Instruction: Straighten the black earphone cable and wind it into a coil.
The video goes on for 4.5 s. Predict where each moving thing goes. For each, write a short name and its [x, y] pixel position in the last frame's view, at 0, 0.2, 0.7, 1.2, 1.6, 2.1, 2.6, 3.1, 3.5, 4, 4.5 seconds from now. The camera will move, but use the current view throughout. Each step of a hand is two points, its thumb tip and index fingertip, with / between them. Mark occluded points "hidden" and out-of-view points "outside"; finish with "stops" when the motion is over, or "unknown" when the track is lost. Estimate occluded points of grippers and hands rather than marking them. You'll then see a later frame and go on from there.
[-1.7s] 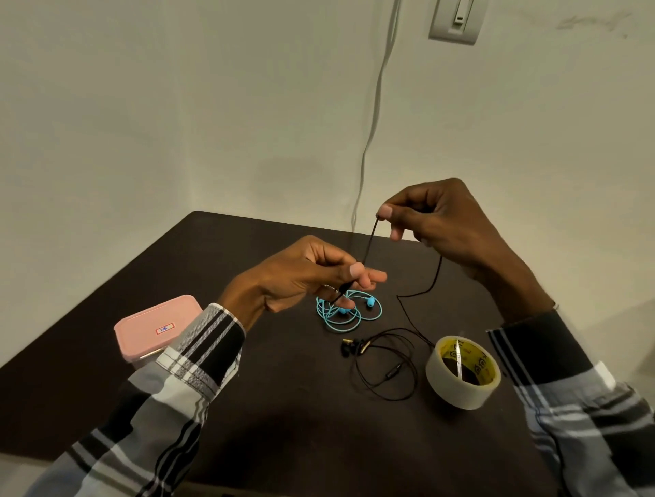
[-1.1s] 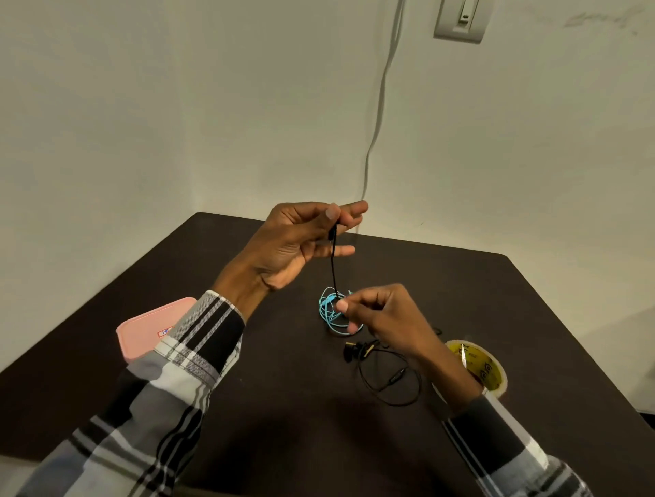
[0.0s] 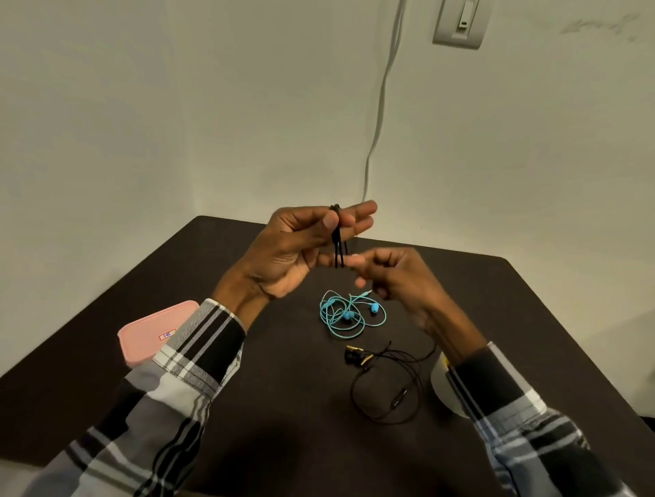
black earphones: [341, 251] [334, 270] [360, 268] [342, 247] [325, 254] [363, 263] [335, 216] [342, 237] [356, 266] [352, 263] [327, 248]
left hand: [341, 220]/[360, 225] [336, 228]/[349, 225] [353, 277]/[364, 281] [340, 220]/[359, 223] [327, 224]/[338, 221] [356, 269]/[369, 274] [331, 191]/[350, 195] [349, 242]/[361, 237] [354, 262]/[366, 267] [352, 236]/[367, 246] [333, 228]/[345, 231]
right hand: [353, 262]/[348, 268] [341, 300]/[335, 307] [403, 217]/[399, 229] [355, 255]/[347, 265] [361, 297]/[351, 308] [381, 197]/[382, 215] [343, 242]/[329, 258] [354, 258]/[351, 271] [377, 210]/[380, 224] [356, 249]/[352, 246] [350, 301]/[339, 303]

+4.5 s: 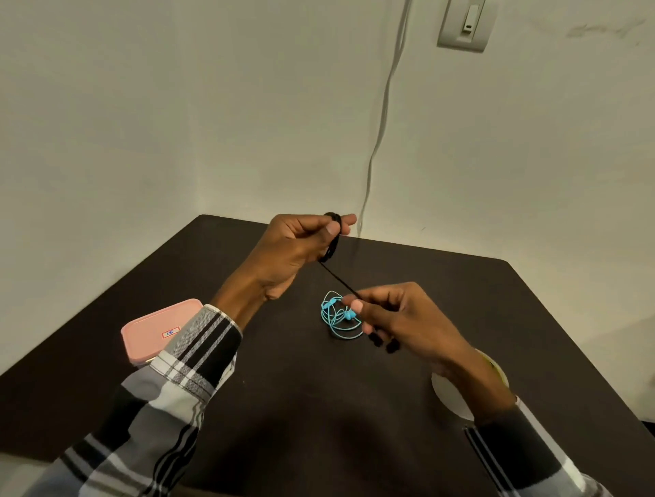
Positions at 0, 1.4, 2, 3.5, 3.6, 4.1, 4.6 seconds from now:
black earphones: [331, 248] [363, 296] [368, 300] [349, 298] [353, 301] [363, 314] [349, 362]
left hand: [337, 228]/[348, 231] [360, 269]/[371, 284] [351, 275]/[359, 291] [377, 329]/[374, 306] [380, 332]/[377, 308] [351, 285]/[369, 291] [335, 339]/[334, 342]
right hand: [353, 300]/[341, 303] [374, 275]/[363, 284] [369, 300]/[369, 300] [363, 301]/[362, 283] [367, 299]/[364, 283] [374, 298]/[365, 283] [351, 343]/[355, 339]

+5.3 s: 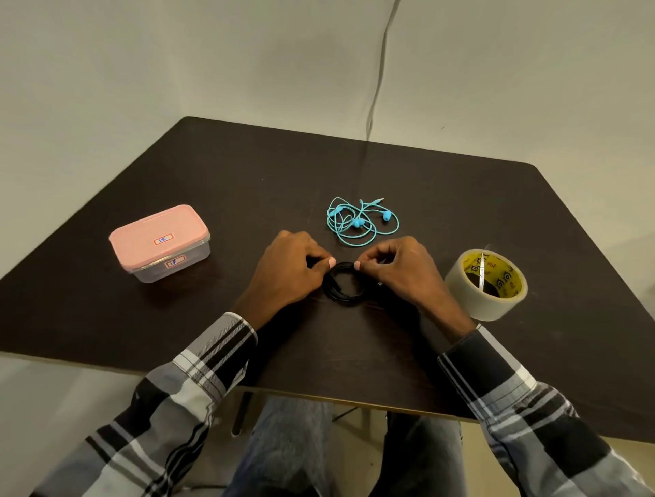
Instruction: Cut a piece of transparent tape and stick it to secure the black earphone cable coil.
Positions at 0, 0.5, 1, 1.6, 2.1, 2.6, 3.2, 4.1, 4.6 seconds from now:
black earphones: [347, 283] [361, 285] stops
roll of transparent tape: [486, 284] [486, 284] [486, 284] [486, 284] [486, 284] [486, 284] [454, 244] [427, 227] [441, 250]
small metal scissors: [482, 273] [482, 273] [482, 273] [486, 259] [496, 233] [498, 237] [479, 243] [468, 237] [470, 230]
left hand: [333, 259]/[334, 259] [330, 226]/[330, 230] [407, 221]/[405, 227] [443, 240]/[440, 241] [496, 209]/[488, 219] [489, 197]/[479, 212] [412, 196]/[403, 195] [399, 187]/[398, 185] [407, 154]/[407, 151]
right hand: [355, 263]/[359, 266] [374, 229]/[376, 235] [487, 227]/[490, 236] [472, 273]/[489, 267] [480, 233]/[481, 230] [475, 256]/[482, 253] [453, 254]/[455, 248] [439, 249]/[441, 239] [441, 245]/[452, 260]

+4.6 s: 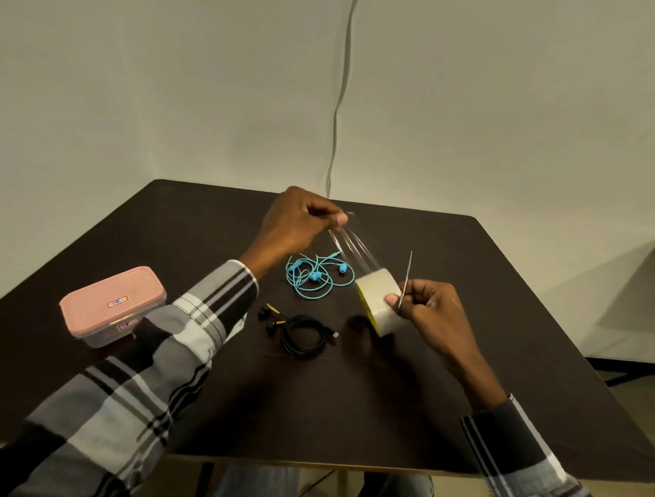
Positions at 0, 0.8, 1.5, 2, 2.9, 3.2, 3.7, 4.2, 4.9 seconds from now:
roll of transparent tape: [381, 301] [383, 309] [390, 317] [385, 314] [378, 313] [381, 324] [365, 321] [381, 316] [420, 330]
small metal scissors: [405, 282] [429, 272] [446, 269] [441, 257] [448, 262] [445, 262] [421, 286] [428, 283] [418, 309]
small piece of transparent tape: hidden hidden hidden hidden hidden [415, 232] [382, 236] [371, 234] [374, 262]
left hand: [348, 218]/[348, 215] [413, 220]/[400, 216] [413, 233]/[400, 234] [409, 234]/[399, 235] [409, 233]/[397, 234] [415, 225]/[404, 228] [385, 300]/[384, 228] [375, 303]/[372, 229] [407, 298]/[378, 254]
right hand: [385, 296]/[396, 310] [417, 290]/[430, 275] [446, 295]/[448, 274] [445, 285]/[446, 258] [450, 289]/[458, 265] [442, 290]/[451, 266] [423, 309]/[430, 290] [415, 303]/[437, 297] [414, 320]/[421, 323]

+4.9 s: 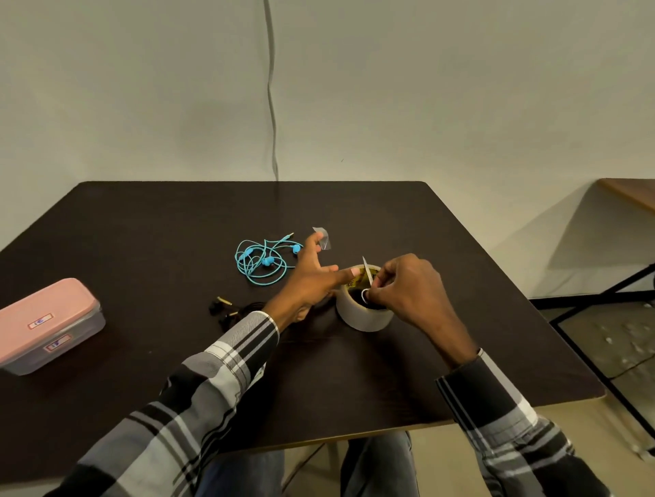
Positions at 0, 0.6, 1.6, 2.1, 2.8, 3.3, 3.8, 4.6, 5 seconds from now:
black earphones: [235, 314] [235, 314] [235, 314] [235, 314] [216, 342] [185, 322] [157, 326] [149, 324] [139, 322]
roll of transparent tape: [365, 299] [351, 307] stops
small metal scissors: [368, 279] [360, 273] hidden hidden [360, 296] hidden hidden hidden hidden
small piece of transparent tape: [322, 239] [316, 239] [303, 233] [275, 255] [265, 292] [264, 269] [261, 252] [258, 247] [253, 250]
left hand: [358, 269]/[327, 230] [338, 256]/[322, 232] [292, 245]/[305, 234] [259, 288]/[260, 275] [252, 306]/[249, 307] [242, 278]/[244, 274] [252, 265]/[252, 258] [253, 263]/[256, 257] [254, 255]/[256, 260]
right hand: [367, 290]/[373, 291] [365, 290]/[371, 285] [309, 231]/[324, 218] [279, 255]/[297, 236] [270, 294]/[286, 267] [269, 274]/[286, 242] [261, 259]/[279, 219] [261, 257]/[270, 237] [259, 270]/[271, 231]

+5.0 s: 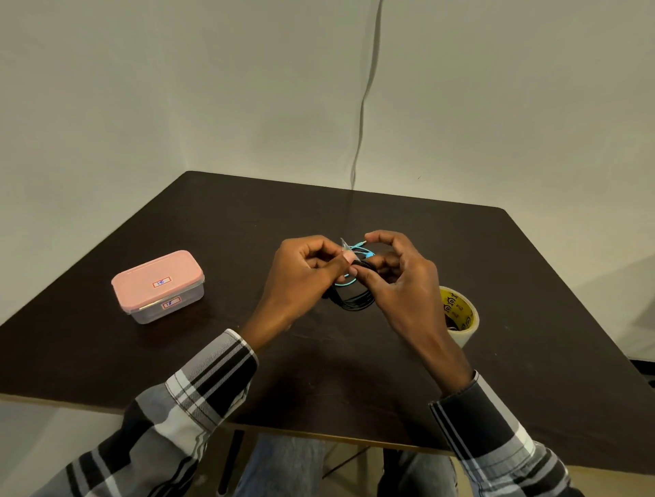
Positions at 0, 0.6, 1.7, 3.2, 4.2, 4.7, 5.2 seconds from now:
black earphones: [353, 288] [356, 286] [350, 285] [361, 291] [357, 294] [343, 297] [322, 316]
small piece of transparent tape: [348, 250] [354, 243] [354, 264] [362, 268] [354, 274] [338, 286] [324, 296]
left hand: [349, 255]/[349, 259] [352, 250]/[342, 246] [350, 262]/[357, 274] [365, 272]/[359, 266] [343, 270]/[351, 264] [344, 273]/[344, 263] [309, 300]/[313, 298]
right hand: [351, 269]/[366, 235] [365, 264]/[361, 245] [361, 267]/[358, 249] [376, 260]/[370, 257] [362, 272]/[358, 261] [347, 276]/[345, 264] [337, 302]/[337, 301]

